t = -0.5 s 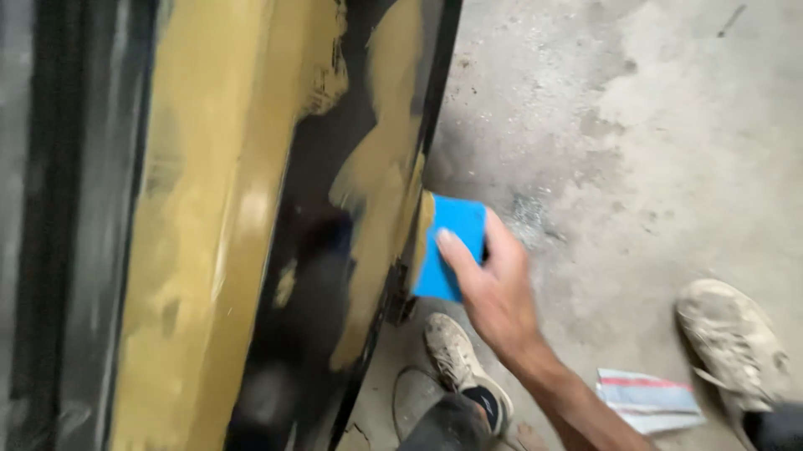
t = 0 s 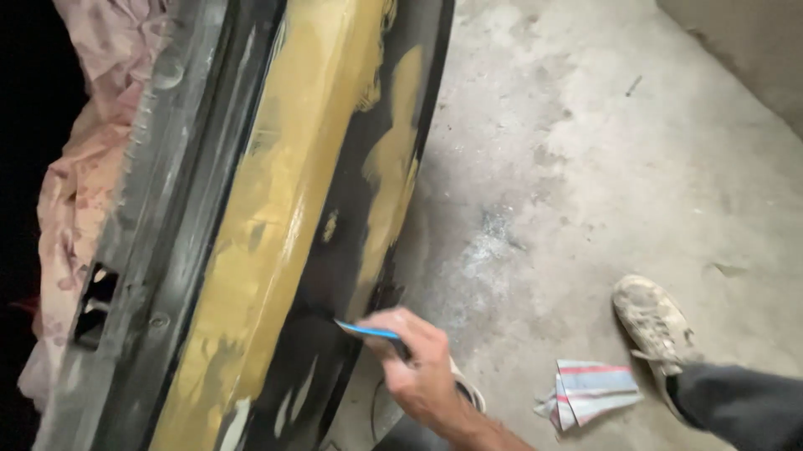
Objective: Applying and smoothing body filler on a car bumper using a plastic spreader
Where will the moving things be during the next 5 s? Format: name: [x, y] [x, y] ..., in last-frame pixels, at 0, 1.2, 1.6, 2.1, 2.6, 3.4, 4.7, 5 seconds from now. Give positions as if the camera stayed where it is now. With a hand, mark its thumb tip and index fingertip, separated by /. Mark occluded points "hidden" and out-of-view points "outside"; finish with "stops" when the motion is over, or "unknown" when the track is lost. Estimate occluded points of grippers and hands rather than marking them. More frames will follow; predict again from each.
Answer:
blue plastic spreader: [371, 332] [380, 331] [360, 320] [278, 313] [281, 319] [269, 402] [222, 293] [241, 315]
right hand: [370, 326]/[369, 318] [383, 333]/[382, 317] [366, 321]/[365, 302] [273, 344]/[262, 315] [281, 340]/[271, 314] [280, 413]/[263, 378] [232, 324]/[204, 314] [250, 343]/[228, 329]

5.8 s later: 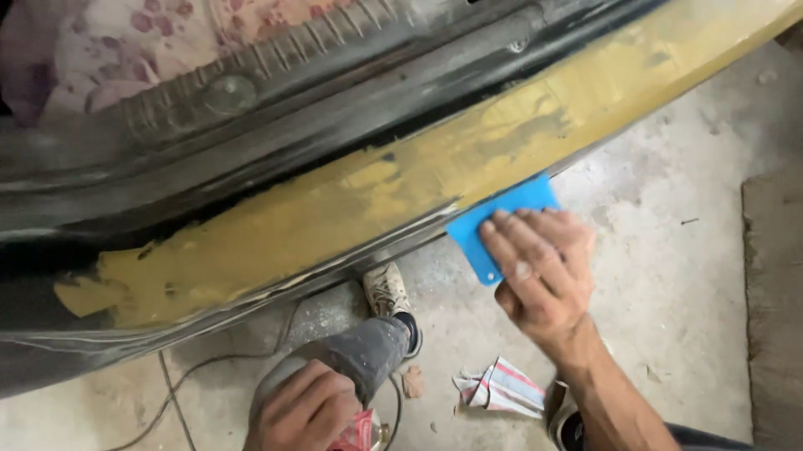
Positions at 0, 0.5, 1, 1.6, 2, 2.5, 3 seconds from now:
blue plastic spreader: [502, 225] [487, 251] [491, 264] [482, 244] [476, 271] [512, 241] [519, 226]
left hand: [359, 407]/[353, 407] [371, 418]/[363, 400] [374, 420]/[363, 402] [364, 414]/[357, 406] [362, 413]/[357, 405] [346, 416]/[337, 427] [274, 405]/[276, 413]
right hand: [490, 261]/[480, 227] [469, 265]/[462, 251] [467, 295]/[465, 256] [449, 275]/[452, 245] [459, 292]/[452, 267] [486, 261]/[492, 242] [510, 246]/[501, 209]

